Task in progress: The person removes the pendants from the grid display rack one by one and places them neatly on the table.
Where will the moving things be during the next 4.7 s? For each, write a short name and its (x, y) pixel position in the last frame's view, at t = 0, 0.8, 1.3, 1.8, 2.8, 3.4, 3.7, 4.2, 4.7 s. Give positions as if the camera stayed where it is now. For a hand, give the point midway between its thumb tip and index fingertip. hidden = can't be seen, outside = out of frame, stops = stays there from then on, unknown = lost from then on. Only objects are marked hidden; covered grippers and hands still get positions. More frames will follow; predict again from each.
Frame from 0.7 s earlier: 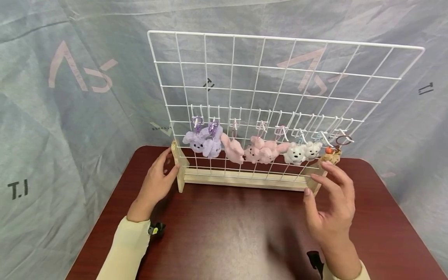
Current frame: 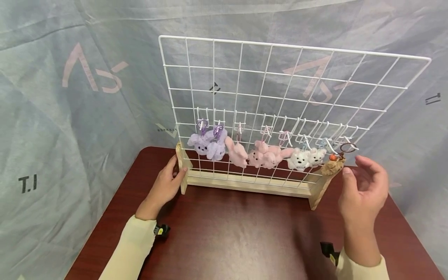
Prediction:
brown capybara plush keychain: (333, 166) (331, 168) (336, 169) (341, 171) (322, 182) (302, 193) (299, 205) (302, 232) (306, 232)
right hand: (355, 164) (341, 154) (351, 155) (359, 156) (332, 170) (306, 185) (297, 188) (296, 216) (305, 220)

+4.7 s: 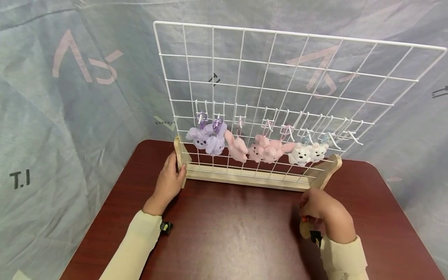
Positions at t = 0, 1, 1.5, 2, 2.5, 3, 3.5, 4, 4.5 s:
brown capybara plush keychain: (306, 228) (297, 226) (295, 223) stops
right hand: (305, 216) (297, 213) (295, 205) (312, 169) (324, 147) (322, 142) (322, 142) (327, 144) (334, 144)

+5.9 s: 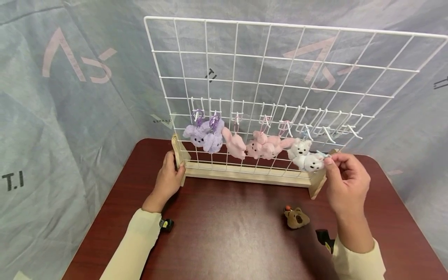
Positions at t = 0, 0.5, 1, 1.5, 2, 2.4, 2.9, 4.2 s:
white bear plush keychain: (312, 162) (295, 181) (290, 197) (282, 217) stops
right hand: (330, 160) (304, 173) (291, 186) (284, 207) (282, 205) (282, 197) (292, 169) (299, 148)

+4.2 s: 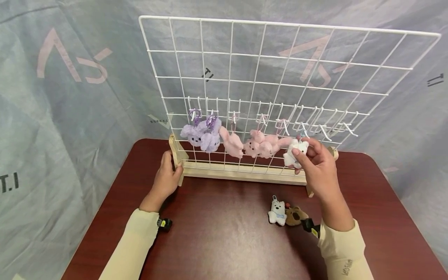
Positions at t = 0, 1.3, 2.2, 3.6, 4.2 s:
white bear plush keychain: (295, 154) (293, 164) (270, 184) (262, 214) (262, 210)
right hand: (296, 146) (292, 164) (268, 186) (258, 203) (261, 178)

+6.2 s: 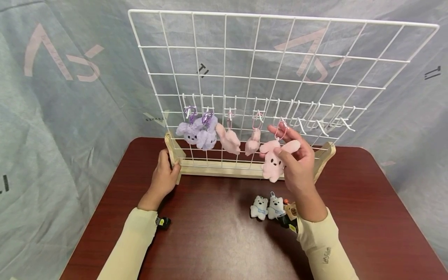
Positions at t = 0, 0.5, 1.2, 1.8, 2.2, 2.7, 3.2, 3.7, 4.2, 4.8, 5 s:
pink bunny plush keychain: (274, 164) (276, 169) (272, 174) (261, 179) (256, 191) (250, 200) (243, 205) (246, 215) (248, 210) stops
right hand: (279, 137) (282, 143) (276, 152) (261, 169) (254, 180) (249, 190) (243, 195) (241, 195) (246, 190) (247, 157) (245, 153)

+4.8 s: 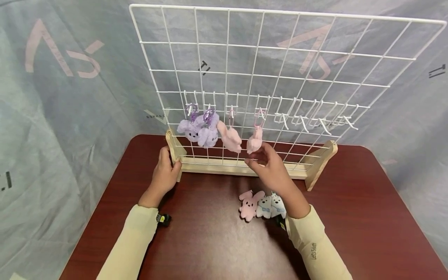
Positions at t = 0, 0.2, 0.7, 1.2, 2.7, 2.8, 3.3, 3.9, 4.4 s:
pink bunny plush keychain: (255, 141) (253, 142) (249, 144) (246, 151) (246, 169) (247, 173) (248, 189) (241, 194) (238, 193)
right hand: (248, 155) (246, 151) (251, 138) (256, 132) (250, 152) (250, 154) (247, 161) (234, 171) (230, 175)

